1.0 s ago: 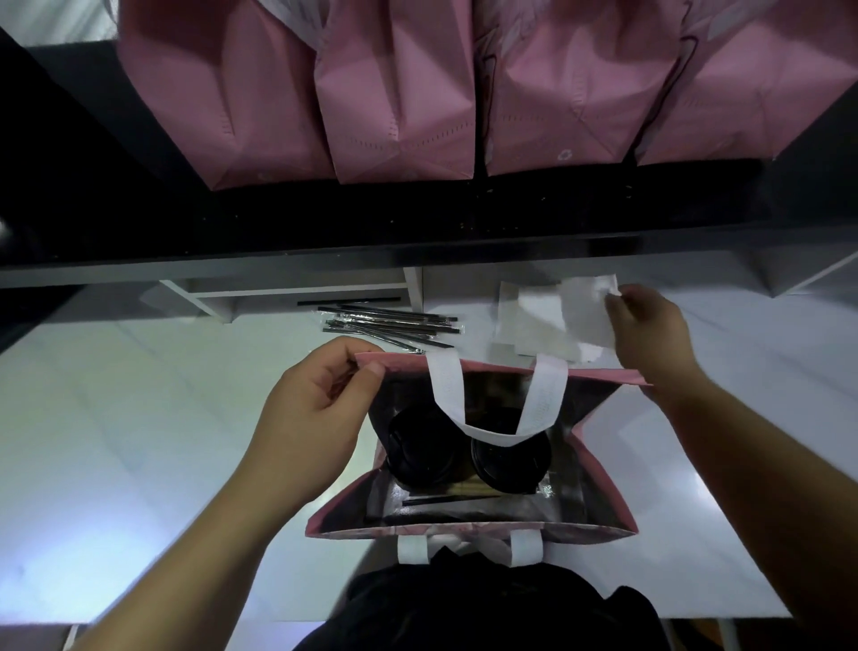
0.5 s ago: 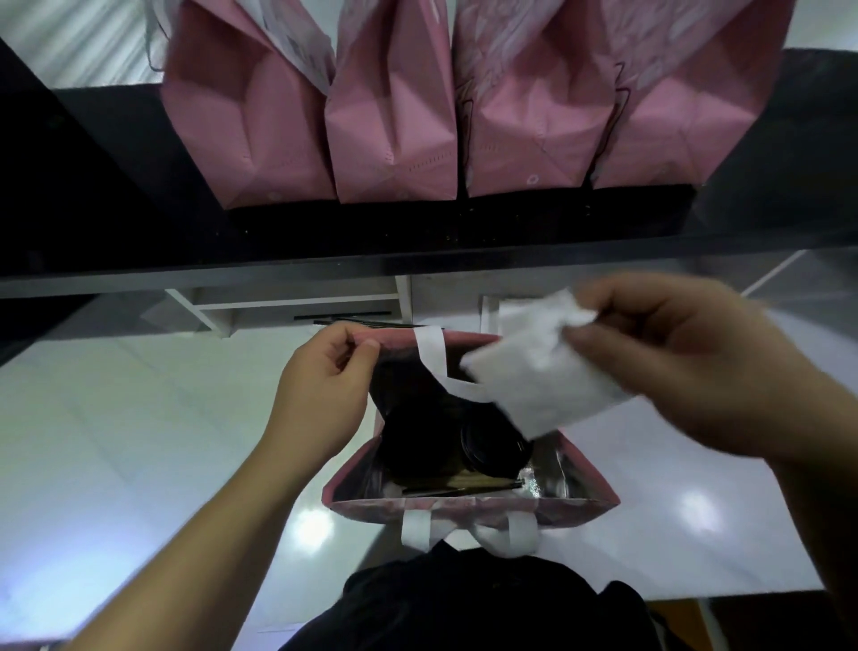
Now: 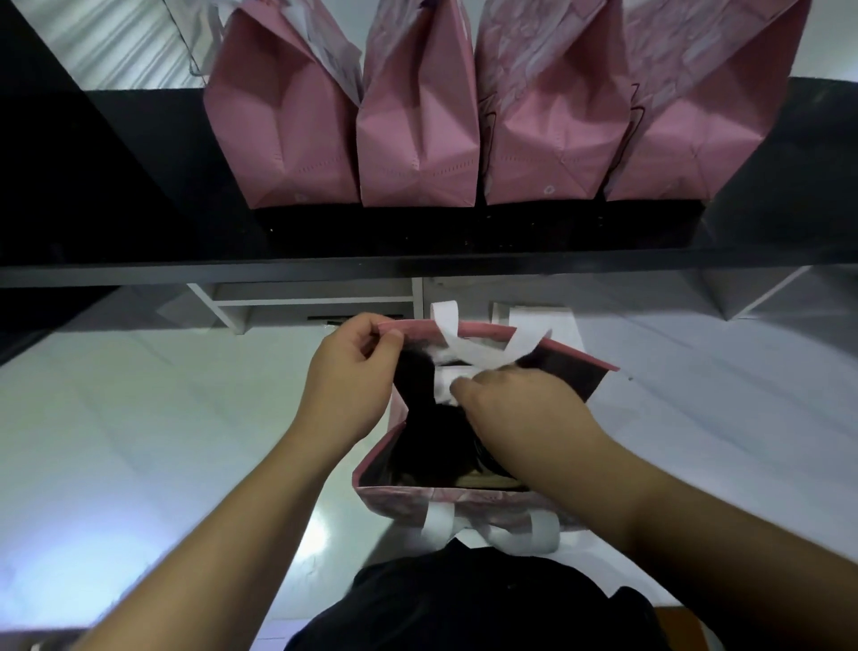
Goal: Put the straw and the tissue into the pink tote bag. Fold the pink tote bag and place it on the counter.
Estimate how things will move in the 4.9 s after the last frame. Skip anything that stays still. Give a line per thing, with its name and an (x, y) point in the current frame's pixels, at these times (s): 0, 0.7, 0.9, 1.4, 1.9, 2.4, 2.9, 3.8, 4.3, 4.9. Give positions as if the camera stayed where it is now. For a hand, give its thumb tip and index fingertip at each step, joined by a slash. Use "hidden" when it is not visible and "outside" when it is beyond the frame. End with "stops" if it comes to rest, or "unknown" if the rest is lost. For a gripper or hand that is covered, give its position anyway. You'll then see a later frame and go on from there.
pink tote bag with white handles: (463, 436) (483, 451) (491, 453) (488, 465) (488, 460) (491, 459) (491, 463) (488, 460) (491, 462) (496, 466)
white tissue: (453, 381) (484, 432) (484, 432) (484, 432) hidden hidden hidden hidden hidden hidden
left hand: (390, 328)/(407, 330) (390, 352)/(402, 335) (371, 396)/(363, 368) (395, 459)/(412, 424) (400, 432)/(404, 388) (460, 375)/(456, 367) (415, 467)/(432, 374) (406, 428)/(415, 416) (440, 397)/(437, 402) (434, 450)/(440, 440)
right hand: (495, 420)/(476, 406) (568, 451)/(545, 439) (604, 494)/(598, 437) (566, 466)/(560, 437) (563, 448)/(565, 400) (553, 448)/(554, 402) (559, 442)/(550, 408) (565, 445)/(565, 429) (558, 403)/(563, 420) (548, 439)/(540, 432)

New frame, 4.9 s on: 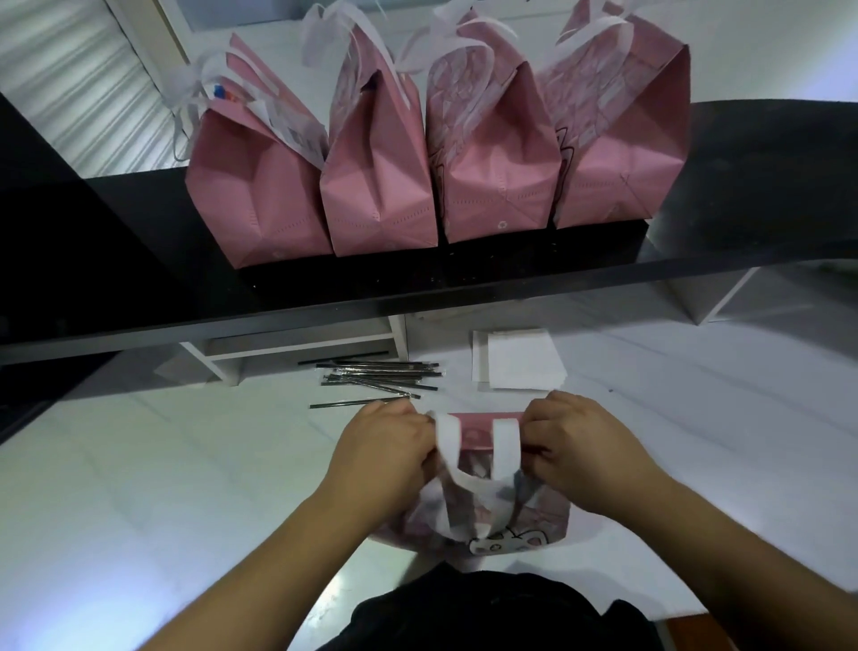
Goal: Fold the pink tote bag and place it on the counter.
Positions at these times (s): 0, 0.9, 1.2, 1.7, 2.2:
pink tote bag with white handles: (473, 486) (454, 485) (496, 489) (810, 317) outside
left hand: (415, 477)/(419, 467) (369, 433)/(387, 425) (419, 388)/(430, 362) (717, 404)/(735, 332) outside/(853, 130)
right hand: (520, 455)/(513, 449) (506, 453)/(488, 436) (578, 450)/(560, 456) outside outside

